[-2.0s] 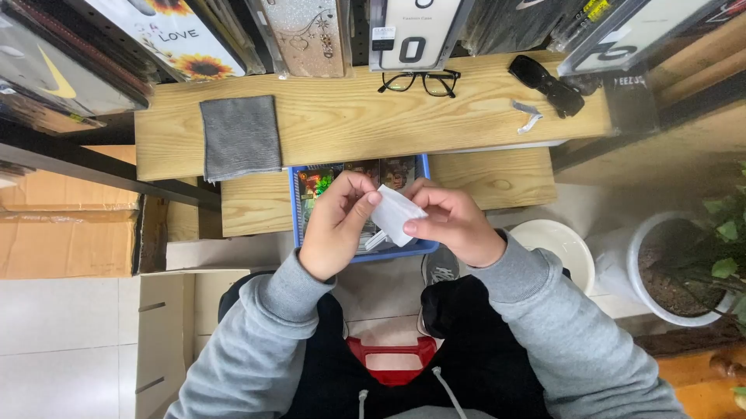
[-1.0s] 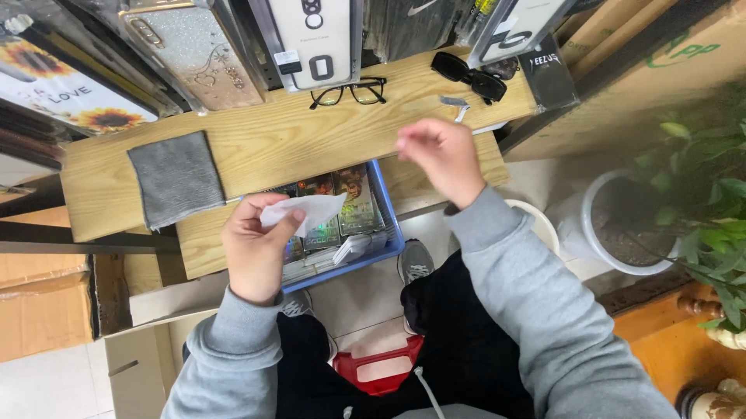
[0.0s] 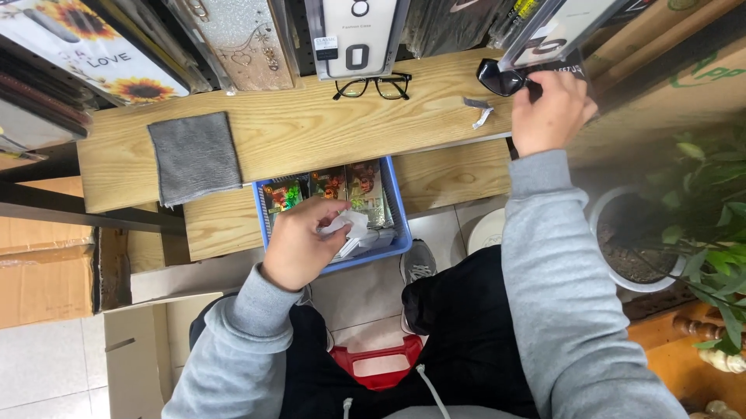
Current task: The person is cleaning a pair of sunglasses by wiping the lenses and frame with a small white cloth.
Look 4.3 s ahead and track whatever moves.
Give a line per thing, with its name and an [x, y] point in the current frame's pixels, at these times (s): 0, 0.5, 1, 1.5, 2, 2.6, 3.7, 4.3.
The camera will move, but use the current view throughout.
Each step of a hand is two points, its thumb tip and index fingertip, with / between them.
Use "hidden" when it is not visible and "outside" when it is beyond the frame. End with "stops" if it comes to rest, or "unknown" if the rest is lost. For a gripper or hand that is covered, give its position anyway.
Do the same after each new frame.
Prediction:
black sunglasses: [525, 80] [470, 168] [353, 258] [347, 259] [345, 262] [354, 262] [321, 236] [321, 242]
small white cloth: [346, 223] [327, 203] [342, 229] [351, 238] [360, 234] [362, 247] [362, 253] [368, 250]
left hand: [347, 227]/[348, 207] [330, 205]/[315, 185] [348, 218]/[336, 207] [331, 225]/[351, 185] [351, 245]/[348, 197] [364, 244]/[362, 229] [357, 258]/[348, 228] [352, 252]/[344, 233]
right hand: [523, 89]/[530, 78] [484, 163]/[475, 155] [364, 246]/[349, 225] [359, 248]/[351, 210] [356, 255]/[351, 213] [356, 257]/[349, 223] [373, 267]/[370, 253] [384, 253]/[385, 245]

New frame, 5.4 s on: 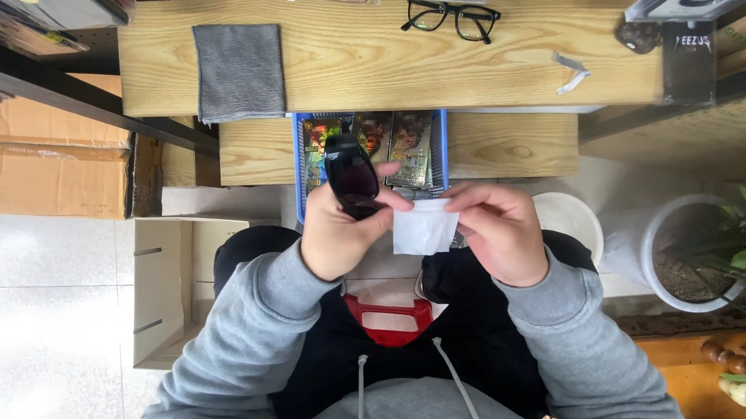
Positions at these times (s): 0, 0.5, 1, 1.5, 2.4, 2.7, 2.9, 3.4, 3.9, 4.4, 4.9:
black sunglasses: [356, 189] [355, 187] [388, 203] [406, 250] [418, 276] [419, 279] [418, 275] [415, 298] [411, 299] [414, 294] [414, 289]
small white cloth: [423, 226] [422, 221] [467, 174] [422, 223] [447, 251] [442, 251] [426, 274] [444, 249] [436, 259] [443, 254] [441, 239]
left hand: [394, 207]/[393, 179] [397, 206]/[396, 174] [419, 225]/[418, 199] [398, 241]/[428, 266] [413, 274]/[448, 277] [411, 284]/[452, 270] [405, 283]/[443, 267] [398, 302]/[453, 288] [398, 296]/[437, 289] [400, 295]/[443, 280] [401, 291]/[439, 274]
right hand: [454, 213]/[445, 206] [461, 206]/[441, 181] [470, 185]/[497, 159] [422, 271]/[417, 245] [453, 342]/[427, 257] [451, 341]/[421, 259] [438, 364]/[412, 279] [460, 333]/[440, 248] [439, 370]/[418, 277] [453, 359]/[432, 272] [444, 349]/[420, 254]

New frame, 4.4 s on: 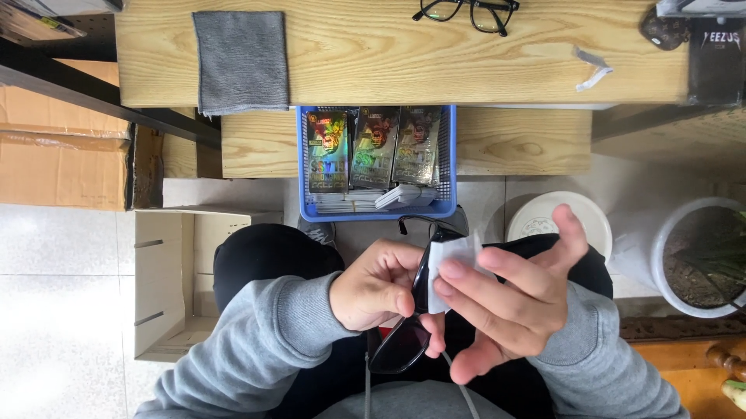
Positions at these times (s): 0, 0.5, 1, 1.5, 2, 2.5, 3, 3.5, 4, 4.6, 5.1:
black sunglasses: [420, 306] [419, 301] [413, 294] [416, 298] [417, 301] [419, 268] [413, 260] [403, 268] [414, 285] [414, 282] [409, 280]
small white cloth: [451, 265] [450, 250] [430, 281] [457, 251] [440, 251] [438, 220] [442, 199] [428, 252] [449, 228] [437, 236] [444, 241]
left hand: [405, 308]/[451, 291] [406, 304]/[445, 284] [394, 299]/[450, 274] [401, 296]/[437, 288] [408, 305]/[442, 296] [409, 263]/[439, 264] [397, 253]/[438, 244] [386, 271]/[429, 258] [401, 285]/[437, 276] [399, 283]/[446, 267] [394, 275]/[446, 255]
right hand: [460, 378]/[439, 284] [451, 367]/[427, 266] [447, 398]/[408, 301] [466, 353]/[436, 264] [456, 391]/[415, 275] [453, 368]/[409, 238] [456, 323]/[424, 206] [441, 373]/[402, 276] [477, 343]/[436, 235] [469, 360]/[438, 255] [455, 362]/[424, 260]

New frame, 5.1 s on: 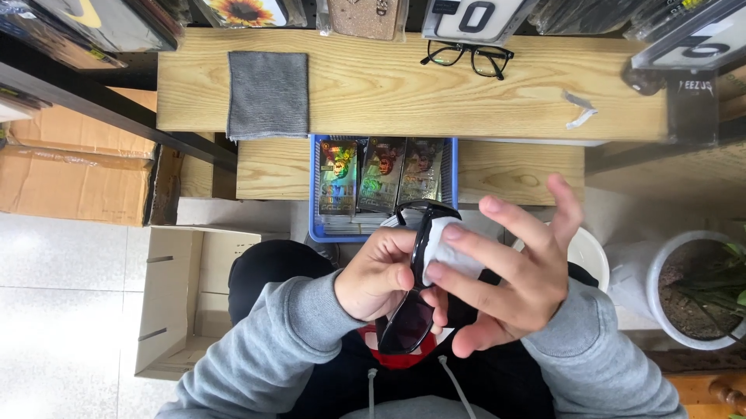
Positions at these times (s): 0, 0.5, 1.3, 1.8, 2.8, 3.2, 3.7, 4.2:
small white cloth: [450, 250] [437, 242] [434, 249] [436, 226] [434, 251] [427, 263] stops
left hand: [405, 281]/[451, 267] [409, 280]/[441, 275] [414, 290]/[436, 299] [412, 284]/[452, 268] [395, 281]/[438, 269] [398, 279]/[441, 263] [398, 277]/[444, 259] [401, 274]/[445, 256]
right hand: [460, 359]/[432, 268] [448, 359]/[424, 258] [467, 361]/[422, 263] [455, 351]/[425, 237] [459, 350]/[430, 263] [451, 376]/[416, 280] [456, 377]/[413, 283] [463, 377]/[417, 278]

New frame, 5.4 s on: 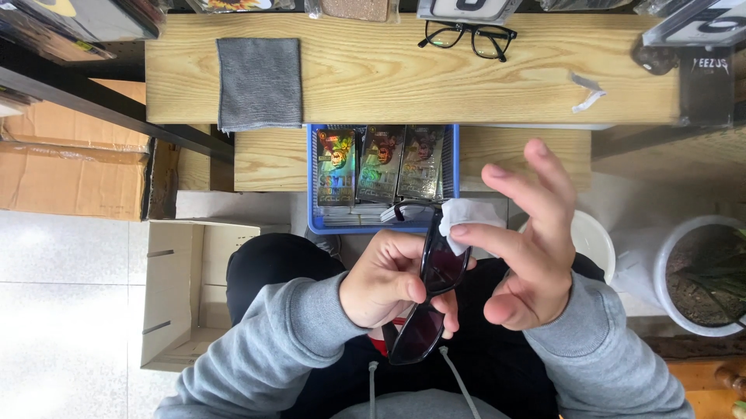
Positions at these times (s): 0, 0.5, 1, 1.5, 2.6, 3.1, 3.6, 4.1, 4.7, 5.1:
black sunglasses: [429, 296] [430, 300] [418, 293] [420, 296] [422, 288] [408, 284] [413, 285] [406, 284] [409, 286] [411, 292]
small white cloth: [469, 221] [457, 245] [444, 271] [443, 254] [447, 219] [438, 254] [434, 232] [438, 250] [429, 256] [446, 231]
left hand: [416, 294]/[465, 264] [419, 299]/[456, 282] [402, 290]/[443, 280] [402, 300]/[440, 286] [413, 296]/[433, 279] [387, 302]/[429, 265] [400, 285]/[440, 267] [382, 276]/[424, 273] [389, 283]/[438, 268] [396, 283]/[425, 304]
right hand: [503, 319]/[457, 231] [498, 355]/[442, 267] [508, 357]/[434, 295] [458, 363]/[420, 276] [446, 332]/[425, 236] [447, 377]/[422, 284] [453, 368]/[412, 265] [474, 361]/[425, 279] [474, 373]/[413, 287] [492, 320]/[438, 252]

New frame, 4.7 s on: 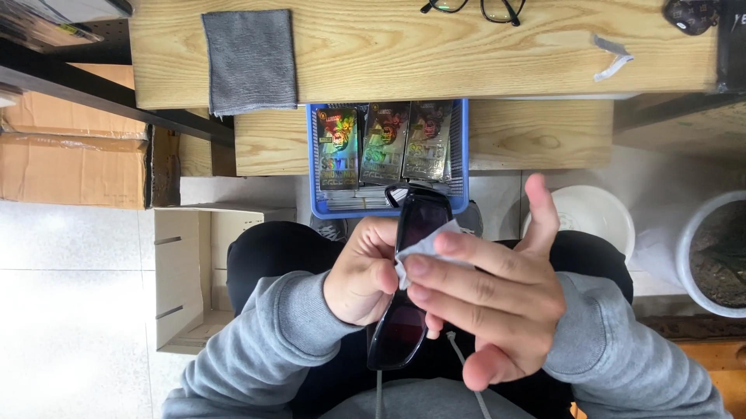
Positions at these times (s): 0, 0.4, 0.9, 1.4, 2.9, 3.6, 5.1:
black sunglasses: [408, 284] [410, 292] [413, 289] [407, 282] [429, 304] [408, 277] [407, 301]
small white cloth: [429, 253] [449, 225] [433, 245] [441, 253] [442, 222] [433, 209] [486, 234]
left hand: [385, 283]/[441, 264] [391, 286]/[427, 303] [397, 286]/[448, 258] [386, 278]/[434, 263] [413, 302]/[449, 289] [387, 272]/[425, 287] [378, 296]/[462, 281]
right hand: [477, 384]/[413, 286] [498, 325]/[441, 246] [488, 378]/[421, 287] [507, 382]/[435, 290] [476, 255]/[449, 227] [474, 278]/[442, 220] [507, 233]/[518, 215]

